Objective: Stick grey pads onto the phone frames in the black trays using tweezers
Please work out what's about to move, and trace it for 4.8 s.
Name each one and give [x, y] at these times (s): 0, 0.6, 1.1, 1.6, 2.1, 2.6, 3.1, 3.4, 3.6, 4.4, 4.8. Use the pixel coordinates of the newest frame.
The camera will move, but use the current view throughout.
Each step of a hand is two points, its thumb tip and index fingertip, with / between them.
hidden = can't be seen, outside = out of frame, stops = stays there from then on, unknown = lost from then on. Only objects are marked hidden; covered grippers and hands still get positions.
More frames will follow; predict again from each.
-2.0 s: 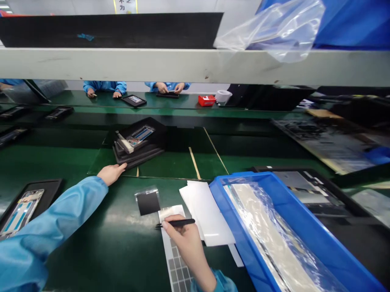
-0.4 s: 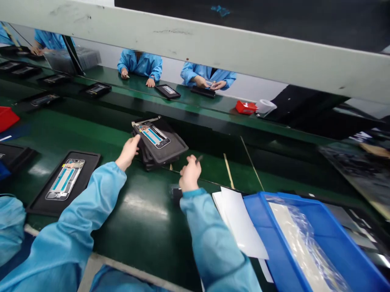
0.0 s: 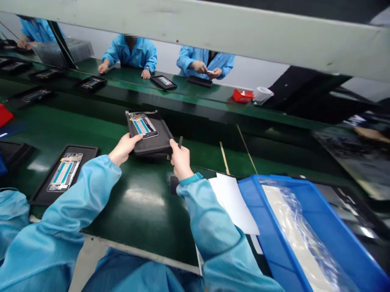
black tweezers: [194, 175] [190, 246] [223, 212] [208, 186] [207, 185] [207, 185] [189, 184] [155, 186] [149, 184] stops
taped black tray with phone frame: [148, 132] [141, 221] [146, 220] stops
black tray with phone frame: hidden [152, 178] hidden hidden hidden hidden hidden [138, 172] stops
small clear bag with black pads: [174, 184] [174, 184] [176, 183] [177, 187] [178, 185] [179, 184] [181, 178] stops
left hand: [142, 135]/[143, 133] [130, 225]/[117, 198] [176, 179]/[177, 174] [182, 178]/[179, 178] [185, 178]/[181, 178] [184, 178]/[181, 178] [154, 185]/[153, 181] [144, 237]/[143, 226] [139, 237]/[141, 231] [126, 205]/[127, 197] [126, 206]/[128, 197]

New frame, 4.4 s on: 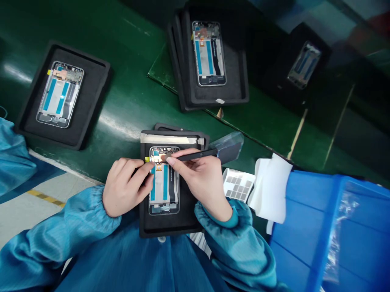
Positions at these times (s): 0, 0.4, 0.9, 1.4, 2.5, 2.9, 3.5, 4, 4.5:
black tweezers: [194, 156] [194, 156] [202, 159] [301, 229] [261, 220] [277, 231] [282, 237] [239, 211] [198, 175]
small grey square pad: hidden hidden hidden hidden [234, 206] [240, 211] [228, 215] [192, 199] [162, 170]
left hand: [150, 173]/[153, 164] [150, 174]/[153, 164] [150, 176]/[159, 164] [194, 173]/[196, 158] [227, 192]/[231, 189] [230, 193]/[233, 189] [225, 208]/[222, 213] [188, 192]/[189, 192] [145, 174]/[150, 168]
right hand: [168, 156]/[169, 157] [168, 156]/[169, 158] [175, 157]/[177, 157] [274, 214]/[281, 211] [244, 209]/[246, 206] [253, 217]/[259, 216] [247, 223]/[257, 222] [208, 201]/[214, 200] [173, 171]/[176, 171]

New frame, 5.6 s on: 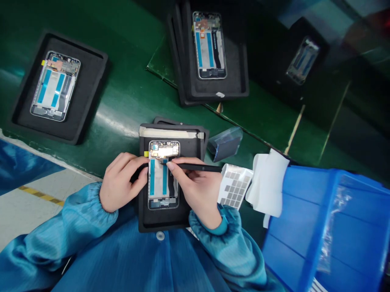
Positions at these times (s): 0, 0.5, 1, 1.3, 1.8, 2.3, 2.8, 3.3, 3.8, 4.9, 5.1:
black tweezers: [195, 166] [194, 167] [216, 183] [235, 193] [235, 211] [240, 213] [278, 215] [310, 215] [313, 198] [302, 189] [274, 178]
taped black tray with phone frame: [171, 178] [171, 178] [171, 178] [173, 183] [127, 152] [124, 137] [122, 121] stops
small clear bag with black pads: [225, 144] [225, 144] [225, 144] [225, 144] [225, 144] [225, 144] [225, 144] [224, 152] [239, 162] [234, 155] [235, 143]
left hand: [145, 168]/[150, 161] [147, 177]/[156, 162] [148, 177]/[158, 167] [144, 172]/[137, 155] [105, 134]/[102, 130] unknown
right hand: [170, 162]/[172, 162] [169, 164]/[171, 162] [189, 174]/[192, 172] [207, 181]/[211, 178] [210, 202]/[215, 200] [219, 206]/[218, 202] [255, 205]/[254, 200] [286, 201]/[286, 197] [287, 184]/[291, 180] [271, 172]/[272, 169] [243, 168]/[243, 163]

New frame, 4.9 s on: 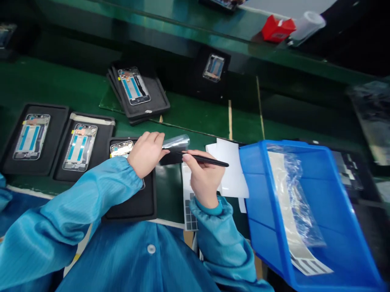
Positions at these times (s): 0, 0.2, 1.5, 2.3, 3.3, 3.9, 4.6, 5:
black tweezers: [204, 160] [186, 157] [147, 144] [146, 144] [147, 145] [146, 145] [183, 151] [223, 193]
left hand: [165, 148]/[163, 138] [134, 148]/[135, 137] [121, 166]/[125, 154] [121, 166]/[125, 154] [121, 166]/[125, 154] [121, 167]/[126, 153] [118, 161]/[124, 150] [187, 177]/[187, 179]
right hand: [183, 154]/[187, 152] [165, 156]/[169, 153] [132, 148]/[135, 149] [132, 148]/[135, 149] [132, 149]/[135, 149] [131, 149]/[135, 149] [165, 150]/[170, 147] [206, 188]/[209, 185]

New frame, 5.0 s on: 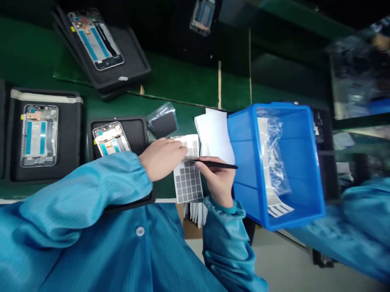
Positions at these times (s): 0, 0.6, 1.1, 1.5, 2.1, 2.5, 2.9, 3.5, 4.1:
black tweezers: [212, 164] [204, 161] [204, 160] [217, 168] [175, 161] [155, 156] [130, 134] stops
small grey square pad: hidden hidden hidden [183, 165] [141, 166] [127, 165] [109, 144] stops
left hand: [175, 155]/[176, 157] [178, 151]/[181, 155] [178, 151]/[181, 155] [182, 155]/[182, 157] [135, 164]/[137, 167] [113, 159]/[117, 155] [102, 160]/[101, 148] [105, 159]/[102, 144] [105, 159]/[101, 144]
right hand: [195, 162]/[199, 159] [190, 159]/[191, 155] [191, 158]/[191, 155] [197, 166]/[201, 162] [153, 164]/[157, 159] [136, 159]/[140, 155] [113, 140]/[117, 139] stops

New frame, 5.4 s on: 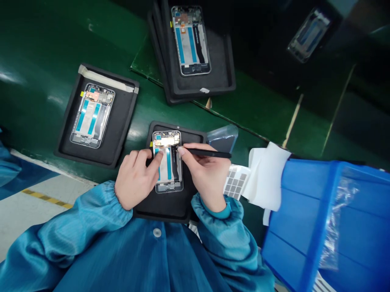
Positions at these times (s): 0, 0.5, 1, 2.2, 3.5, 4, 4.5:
black tweezers: [205, 152] [226, 180] [227, 207] [272, 202] [258, 186] [266, 209] [214, 184]
black tray with phone frame: [171, 172] [171, 172] [171, 179] [102, 121] stops
small grey square pad: hidden hidden hidden hidden [227, 168] [214, 192] [176, 178]
left hand: [154, 166]/[162, 152] [152, 165]/[157, 153] [143, 158]/[142, 151] [222, 182]/[224, 175] [218, 179]/[226, 166] [218, 189]/[217, 189] [173, 173]/[173, 176]
right hand: [179, 149]/[183, 146] [201, 172]/[206, 168] [202, 198]/[211, 196] [251, 192]/[253, 189] [241, 179]/[242, 176] [235, 197]/[240, 195] [191, 179]/[195, 176]

